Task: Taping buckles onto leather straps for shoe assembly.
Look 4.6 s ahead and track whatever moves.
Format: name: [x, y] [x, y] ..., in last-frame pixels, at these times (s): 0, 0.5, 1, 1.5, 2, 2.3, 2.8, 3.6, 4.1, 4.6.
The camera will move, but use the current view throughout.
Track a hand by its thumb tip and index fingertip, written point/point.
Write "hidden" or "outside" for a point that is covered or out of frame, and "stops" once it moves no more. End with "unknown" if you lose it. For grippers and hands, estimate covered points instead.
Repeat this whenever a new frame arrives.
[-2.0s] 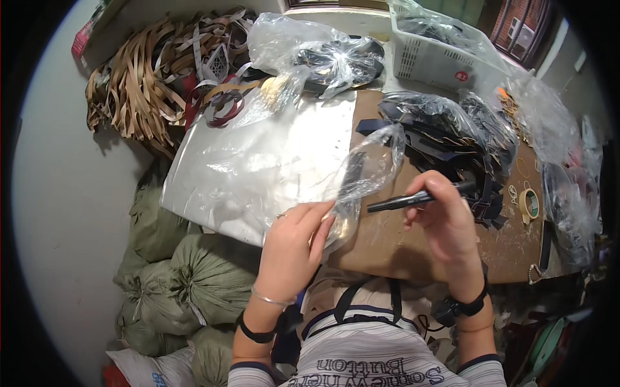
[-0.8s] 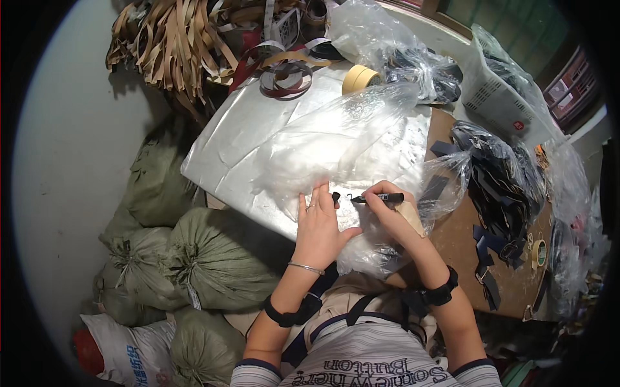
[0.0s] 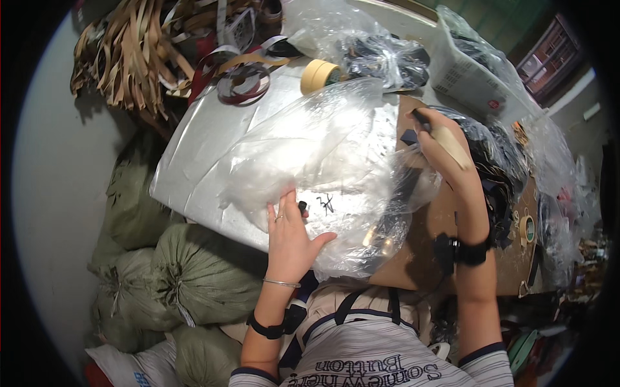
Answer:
black marker pen: [422, 120] [407, 193] [546, 186] [527, 160] [504, 135] [490, 121] [394, 121] [429, 75] [376, 86] [382, 87]
black marker cap: [302, 206] [295, 209] [249, 189] [311, 149] [369, 116] [378, 123] [359, 130] [370, 132] hidden hidden
large clear plastic bag: [320, 174] [319, 175] [294, 170] [316, 151] stops
navy strap with gold buckle: [392, 213] [388, 224] [522, 136] [488, 190] stops
left hand: [331, 238]/[291, 192] [326, 238]/[289, 192] [282, 217]/[247, 175] [359, 95]/[349, 69] [358, 112]/[360, 111] [368, 125]/[378, 114] [350, 132]/[357, 122] [359, 133]/[366, 125] [364, 140]/[367, 131] [364, 140]/[368, 131]
right hand: [409, 128]/[410, 126] [403, 205]/[401, 192] [535, 183]/[530, 174] [503, 261]/[496, 245] [536, 210]/[521, 189] [495, 130]/[477, 97] [408, 127]/[393, 96] [411, 63]/[411, 77] [369, 86]/[369, 84] [371, 87]/[371, 87]

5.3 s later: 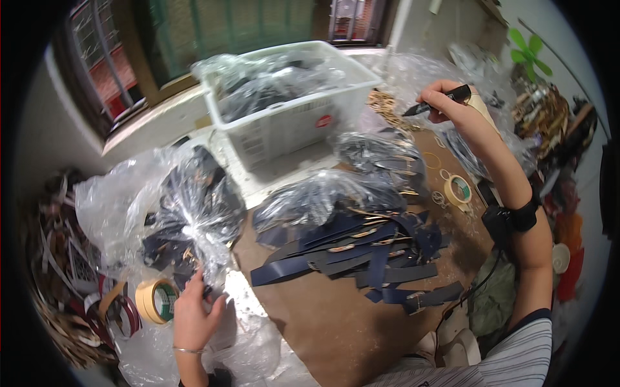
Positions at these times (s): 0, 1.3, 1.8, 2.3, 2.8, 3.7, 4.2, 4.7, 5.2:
black marker pen: [438, 101] [389, 174] [402, 257] [406, 334] [438, 312] [469, 273] [412, 271] [434, 254] [431, 155]
black marker cap: [206, 291] [245, 379] [302, 327] [336, 311] hidden hidden hidden hidden hidden
clear bag of buckled straps: [325, 198] [325, 198] [333, 210] [331, 266] [333, 271] [323, 284] [317, 281] [324, 275] [325, 277]
left hand: [217, 304]/[204, 280] [258, 367]/[243, 369] [323, 311]/[306, 327] [348, 317]/[331, 310] [358, 306]/[351, 299] [378, 328]/[380, 321] [383, 324]/[384, 316] [385, 320]/[384, 312] [384, 321]/[376, 318]
right hand: [422, 94]/[419, 105] [381, 182]/[375, 168] [378, 262]/[367, 261] [407, 322]/[395, 316] [438, 305]/[417, 301] [439, 279]/[432, 278] [395, 276]/[395, 272] [415, 254]/[417, 254] [420, 152]/[418, 153]

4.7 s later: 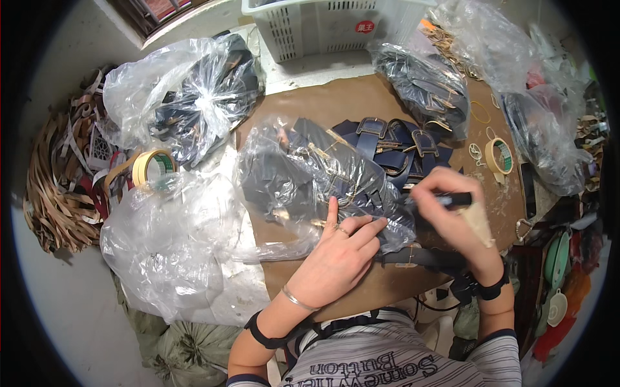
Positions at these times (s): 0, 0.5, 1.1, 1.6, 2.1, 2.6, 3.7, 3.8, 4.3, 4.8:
black marker pen: [444, 200] [477, 98] [453, 90] [488, 91] [496, 85] [471, 91] [475, 92] [485, 100] [218, 349] [291, 354]
black marker cap: hidden hidden hidden hidden [201, 280] [193, 295] [198, 289] [193, 286] [205, 325] [276, 369]
large clear plastic bag: [174, 247] [174, 247] [174, 247] [174, 247] [168, 250] [164, 258] [170, 250] [163, 257] [161, 234] [161, 234]
clear bag of buckled straps: [320, 184] [321, 186] [310, 191] stops
left hand: [366, 261]/[367, 250] [365, 263]/[357, 253] [360, 262]/[356, 251] [242, 240]/[220, 237] [216, 282]/[204, 281] [205, 293]/[181, 279] [206, 291]/[186, 278] [206, 287]/[189, 275] [213, 312]/[211, 303] [285, 351]/[300, 353]
right hand: [421, 190]/[424, 192] [464, 90]/[462, 92] [442, 87]/[444, 89] [485, 83]/[481, 85] [488, 80]/[483, 81] [470, 81]/[467, 85] [464, 82]/[464, 87] [481, 89]/[479, 94] [222, 320]/[230, 315] [260, 336]/[281, 356]

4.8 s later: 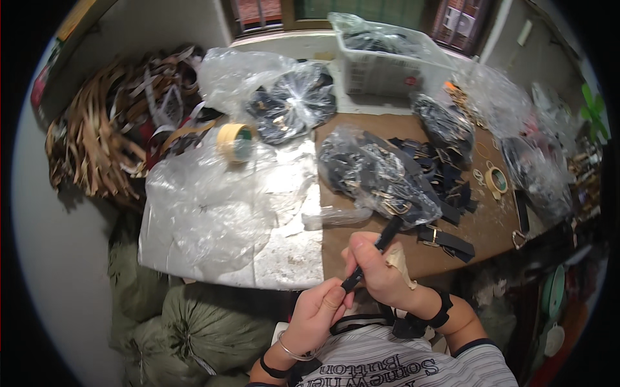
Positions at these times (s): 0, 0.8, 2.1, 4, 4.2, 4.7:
black marker pen: [374, 252] [267, 194] [358, 113] stops
black marker cap: [350, 283] [262, 212] [353, 119] stops
clear bag of buckled straps: [376, 176] [371, 161] [272, 116] stops
navy strap with gold buckle: [441, 240] [441, 240] [441, 240] [418, 259] [418, 255] [418, 253]
left hand: [344, 286]/[351, 299] [257, 222]/[259, 222] [394, 157]/[387, 140] [408, 274]/[412, 251] [408, 271]/[409, 254] [406, 265]/[406, 246]
right hand: [349, 236]/[351, 274] [364, 135]/[353, 127] [486, 250]/[483, 243] [427, 262]/[425, 248] [428, 258]/[426, 245] [455, 245]/[452, 234]

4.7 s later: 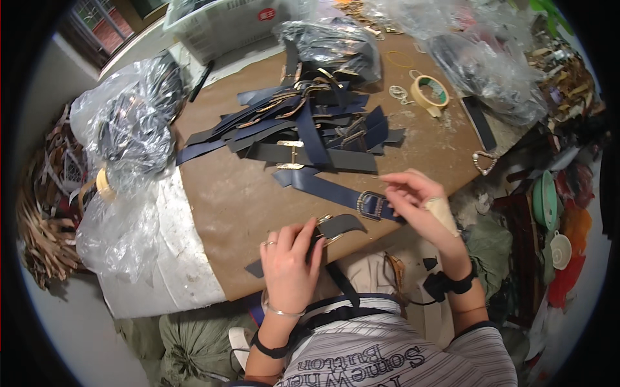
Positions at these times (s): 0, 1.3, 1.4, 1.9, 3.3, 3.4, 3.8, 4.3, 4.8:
narrow masking tape roll: [430, 93] [435, 267] [415, 273] [404, 229] [385, 224] [383, 227] [394, 258] [440, 230] [443, 227]
navy strap with gold buckle: [325, 230] [311, 238] [311, 238] [318, 232] [320, 230] [318, 231] [325, 229] [323, 237] [211, 220]
left hand: [321, 243]/[312, 221] [391, 295]/[389, 286] [372, 306]/[367, 306] [329, 243]/[324, 229] [327, 246]/[323, 228] [327, 232]/[321, 227] [328, 225]/[317, 226] [332, 241]/[313, 224] [238, 212]/[226, 190]
right hand: [384, 200]/[376, 185] [410, 290]/[415, 267] [382, 302]/[384, 289] [366, 247]/[364, 234] [340, 225]/[344, 219] [340, 226]/[343, 221] [355, 253]/[353, 246] [416, 222]/[410, 207] [420, 227]/[416, 201]

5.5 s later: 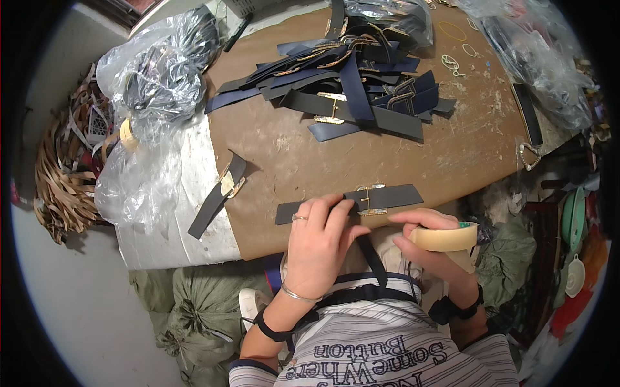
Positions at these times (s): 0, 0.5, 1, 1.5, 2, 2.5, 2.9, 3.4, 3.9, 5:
narrow masking tape roll: [445, 236] [437, 216] [414, 215] [426, 207] [437, 246] [463, 216] [442, 208] [484, 218] [428, 219] [427, 228]
navy strap with gold buckle: [358, 202] [357, 200] [348, 203] [349, 204] [363, 203] [294, 208] [213, 188] stops
navy strap with gold buckle: [343, 110] [343, 110] [343, 110] [343, 110] [343, 110] [343, 110] [343, 110] [362, 209] [355, 209] [354, 213]
left hand: [359, 225]/[350, 200] [359, 221]/[354, 189] [366, 245]/[366, 223] [365, 223]/[372, 199] [371, 198]/[361, 194] [297, 210]/[282, 200] [274, 150]/[271, 130] [345, 214]/[365, 200] [347, 221]/[345, 204] [357, 232]/[356, 187]
right hand: [400, 242]/[397, 220] [389, 217]/[385, 194] [375, 200]/[371, 175] [386, 201]/[390, 192] [402, 221]/[404, 220] [445, 209]/[441, 196] [409, 213]/[408, 173] [458, 222]/[455, 195] [385, 223]/[374, 197] [384, 230]/[380, 216]

